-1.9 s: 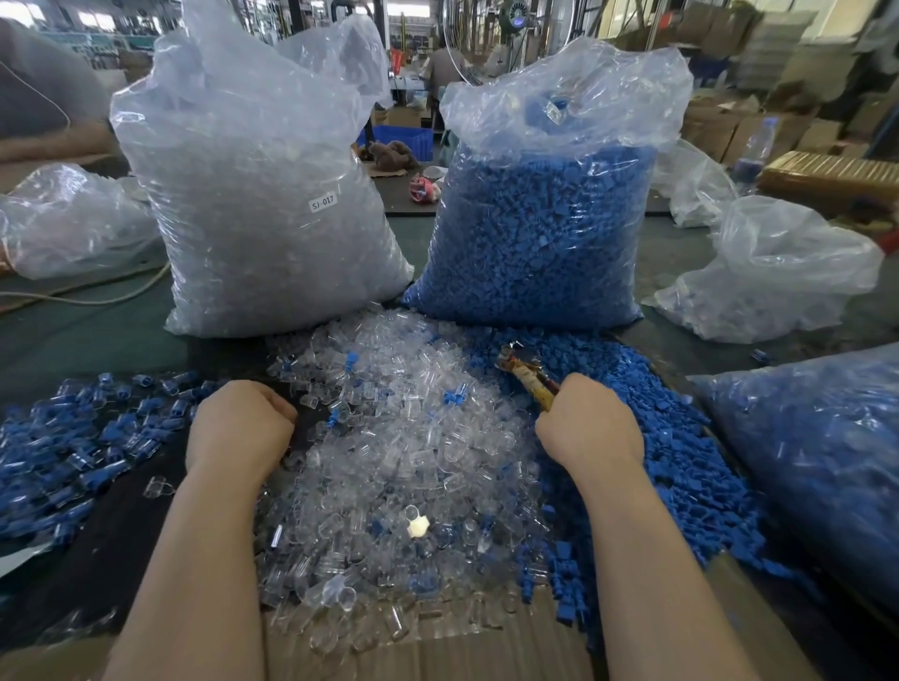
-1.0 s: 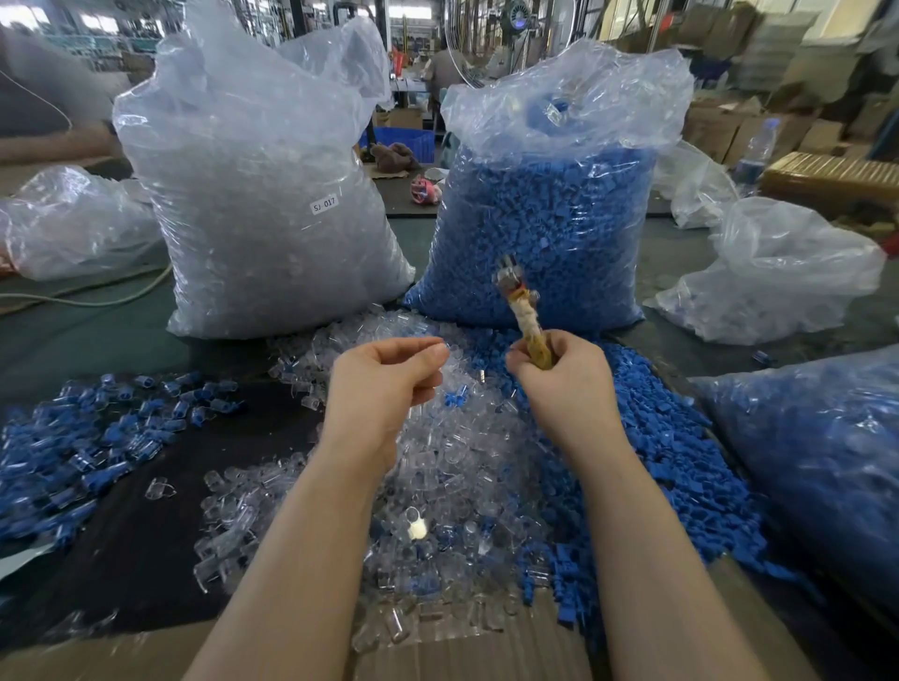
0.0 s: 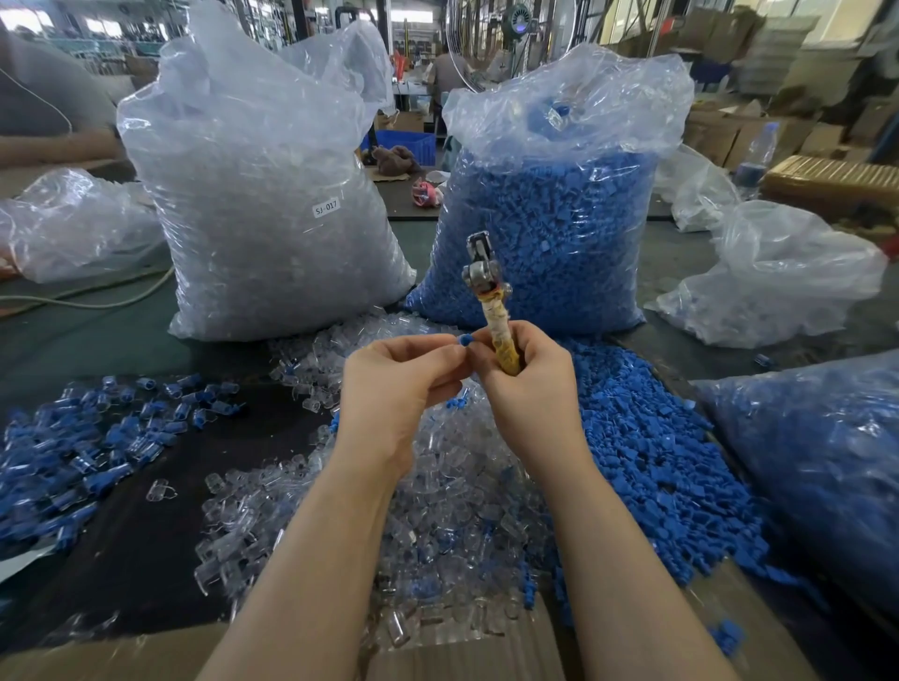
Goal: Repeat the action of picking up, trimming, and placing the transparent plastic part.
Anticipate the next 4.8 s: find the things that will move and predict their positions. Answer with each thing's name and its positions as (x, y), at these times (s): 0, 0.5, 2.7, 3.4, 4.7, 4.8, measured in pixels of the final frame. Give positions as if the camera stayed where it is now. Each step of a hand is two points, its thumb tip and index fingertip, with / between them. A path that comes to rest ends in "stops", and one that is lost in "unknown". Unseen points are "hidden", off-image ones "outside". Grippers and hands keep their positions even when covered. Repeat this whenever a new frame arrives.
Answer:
metal cutting pliers with taped handle: (493, 302) (489, 323) (541, 369) (533, 385) (500, 302) (496, 303)
small transparent plastic part: (459, 343) (439, 334) hidden hidden hidden hidden
small blue plastic part: (466, 338) (441, 331) hidden hidden hidden hidden
left hand: (461, 352)/(459, 345) (437, 338)/(435, 336) (168, 389)/(169, 378) (319, 415)/(318, 415) (461, 347)/(460, 342) (464, 346)/(463, 340)
right hand: (469, 343)/(472, 347) (475, 375)/(476, 374) (559, 407)/(571, 404) (559, 426)/(565, 424) (476, 338)/(490, 347) (475, 339)/(488, 348)

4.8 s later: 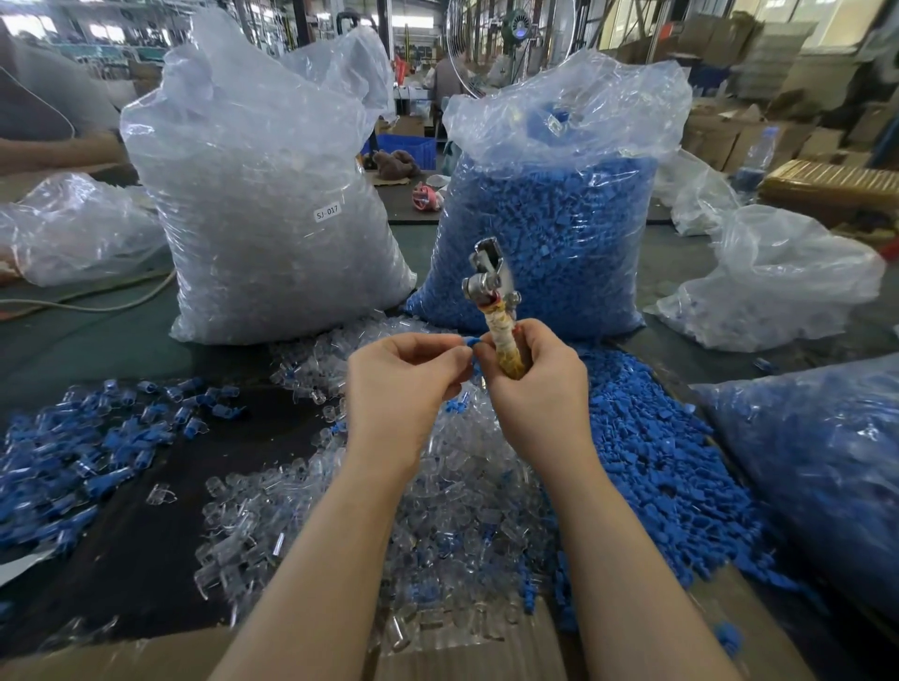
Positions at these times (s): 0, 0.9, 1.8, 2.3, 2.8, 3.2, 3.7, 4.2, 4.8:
metal cutting pliers with taped handle: (497, 307) (483, 357) (479, 365) (521, 363) (544, 376) (535, 386) (539, 369) (540, 334) (546, 312)
small transparent plastic part: (466, 344) (430, 325) (432, 333) (253, 359) hidden hidden hidden hidden hidden
small blue plastic part: (471, 340) (433, 323) (435, 330) (253, 357) hidden hidden hidden hidden hidden
small transparent plastic part: hidden hidden hidden hidden hidden hidden (354, 385) (448, 351) (446, 356)
left hand: (465, 351)/(464, 344) (428, 331)/(429, 327) (430, 338)/(430, 331) (260, 370)/(264, 357) (171, 411)/(184, 404) (328, 405)/(331, 389) (355, 382)/(350, 381) (444, 363)/(448, 356) (454, 373)/(449, 340)
right hand: (476, 343)/(489, 352) (485, 415)/(483, 396) (496, 418)/(492, 413) (529, 399)/(537, 401) (560, 416)/(568, 416) (556, 426)/(564, 425) (554, 411)/(564, 409) (530, 372)/(527, 379) (515, 352)/(519, 355)

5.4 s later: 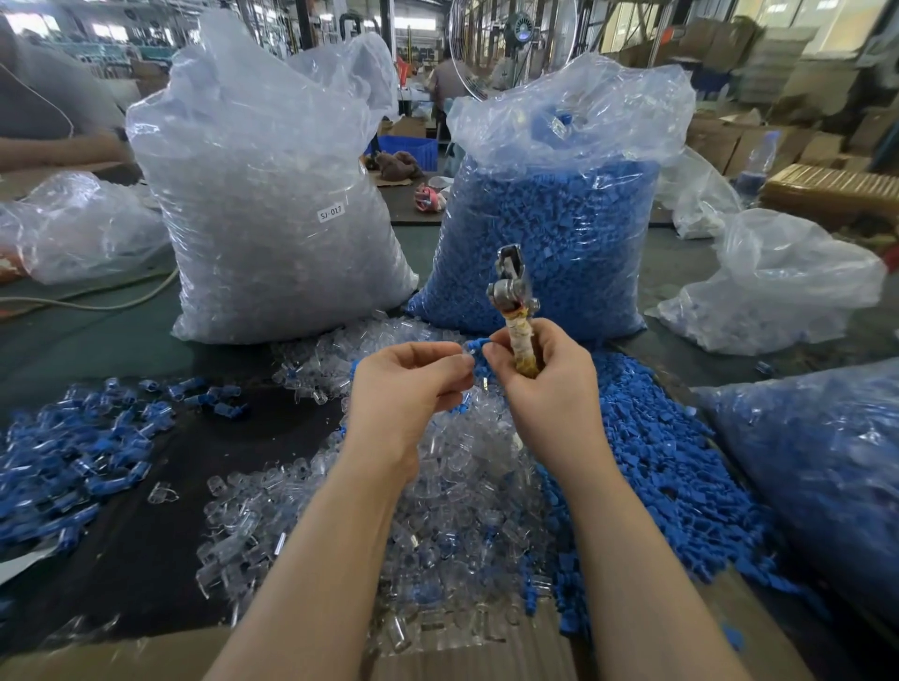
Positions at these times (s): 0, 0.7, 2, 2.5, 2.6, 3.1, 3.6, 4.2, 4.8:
metal cutting pliers with taped handle: (517, 312) (502, 319) (482, 366) (521, 359) (521, 358) (534, 376) (533, 386) (523, 391) (537, 365)
small transparent plastic part: (468, 351) (466, 348) (439, 338) hidden hidden hidden hidden hidden hidden
small blue plastic part: (476, 344) (470, 345) (442, 335) hidden hidden hidden hidden hidden hidden
left hand: (471, 361)/(464, 355) (468, 349)/(467, 346) (432, 345)/(432, 341) unknown
right hand: (485, 342)/(496, 350) (481, 358)/(474, 359) (493, 412)/(482, 408) (524, 395)/(533, 392) (525, 395)/(531, 394) (544, 412)/(555, 411) (534, 414)/(551, 412) (533, 419)/(543, 420) (534, 400)/(544, 400)

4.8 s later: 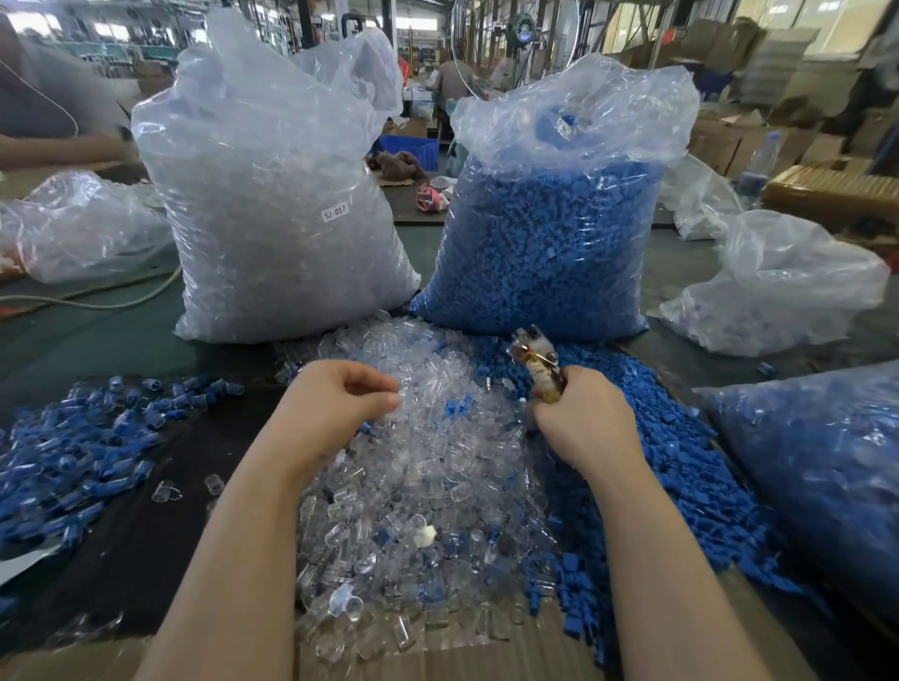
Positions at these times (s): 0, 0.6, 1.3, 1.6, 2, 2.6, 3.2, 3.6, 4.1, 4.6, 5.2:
metal cutting pliers with taped handle: (539, 365) (556, 376) (537, 369) (552, 391) (540, 393) (553, 313) (518, 314) (511, 314) (503, 326) (494, 362) (491, 364)
small transparent plastic part: (398, 393) (423, 406) (433, 382) (434, 380) (445, 380) (465, 360) (468, 349) (472, 346) (462, 342) (452, 332) (452, 336)
small blue plastic part: hidden hidden hidden hidden hidden (507, 350) (476, 346) (477, 343) (465, 339) (455, 331) (455, 333)
left hand: (402, 397)/(401, 389) (420, 425)/(431, 396) (435, 390)/(432, 379) (423, 385)/(432, 381) (448, 381)/(441, 381) (467, 365)/(464, 360) (468, 354)/(463, 349) (472, 353)/(472, 345) (462, 344)/(458, 339) (447, 338)/(445, 331) (447, 342)/(447, 336)
right hand: (536, 400)/(546, 400) (566, 415)/(577, 413) (544, 398)/(557, 400) (566, 426)/(577, 428) (560, 428)/(568, 430) (508, 342)/(519, 340) (484, 346)/(495, 343) (486, 344)/(499, 349) (484, 365)/(483, 358) (488, 408)/(480, 397) (498, 411)/(485, 405)

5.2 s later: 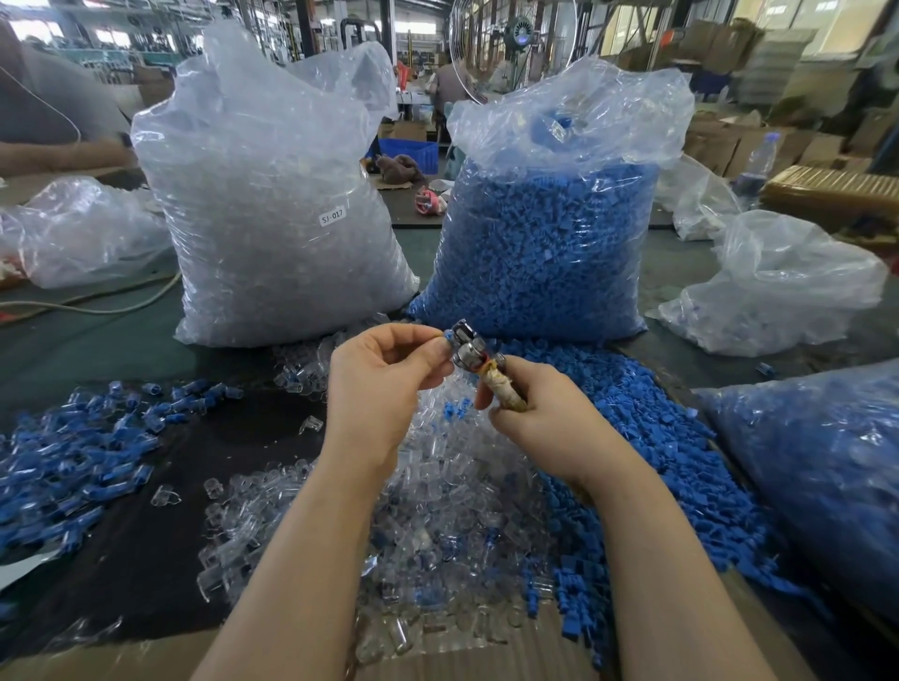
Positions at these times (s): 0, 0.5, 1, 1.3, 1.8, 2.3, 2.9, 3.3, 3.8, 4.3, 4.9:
metal cutting pliers with taped handle: (487, 366) (541, 377) (563, 393) (555, 399) (548, 399) (583, 388) (562, 364) (545, 322) (515, 328) (522, 328) (536, 316)
small transparent plastic part: hidden hidden hidden hidden hidden hidden (403, 370) (466, 357) (476, 354) (472, 351) (466, 346)
left hand: (443, 344)/(444, 338) (239, 390)/(254, 374) (191, 385)/(191, 368) (306, 419)/(310, 406) (324, 426)/(327, 425) (352, 434)/(353, 427) (403, 369)/(383, 365) (471, 363)/(453, 356) (486, 364)/(471, 352) (480, 363)/(467, 355) (468, 357)/(461, 352)
right hand: (495, 413)/(481, 407) (549, 410)/(558, 411) (571, 432)/(582, 436) (569, 436)/(579, 436) (564, 434)/(569, 427) (586, 424)/(615, 412) (548, 394)/(568, 402) (499, 352)/(513, 361) (488, 367)/(483, 361) (499, 365)/(480, 352) (485, 353)/(498, 348)

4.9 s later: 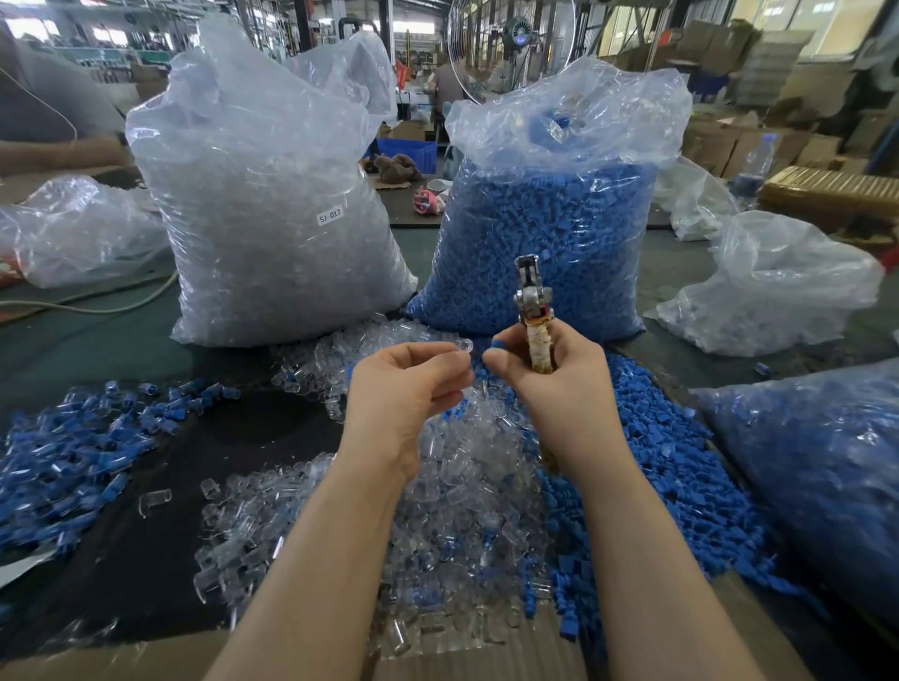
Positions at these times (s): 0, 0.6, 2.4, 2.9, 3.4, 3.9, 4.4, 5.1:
metal cutting pliers with taped handle: (535, 316) (526, 315) (496, 365) (542, 369) (562, 390) (555, 394) (553, 366) (541, 330)
small blue plastic part: (497, 345) (480, 337) (461, 336) hidden hidden hidden hidden hidden
small transparent plastic part: hidden hidden hidden hidden hidden hidden (383, 369) (440, 363)
left hand: (467, 357)/(460, 352) (476, 351)/(474, 346) (455, 346)/(458, 342) (242, 391)/(246, 368) (203, 375)/(209, 361) (345, 423)/(340, 406) (385, 374)/(379, 365) (439, 356)/(441, 359)
right hand: (484, 353)/(497, 347) (482, 343)/(492, 348) (507, 403)/(489, 404) (547, 398)/(556, 399) (563, 423)/(585, 413) (565, 429)/(574, 426) (558, 392)/(568, 399) (514, 352)/(515, 364)

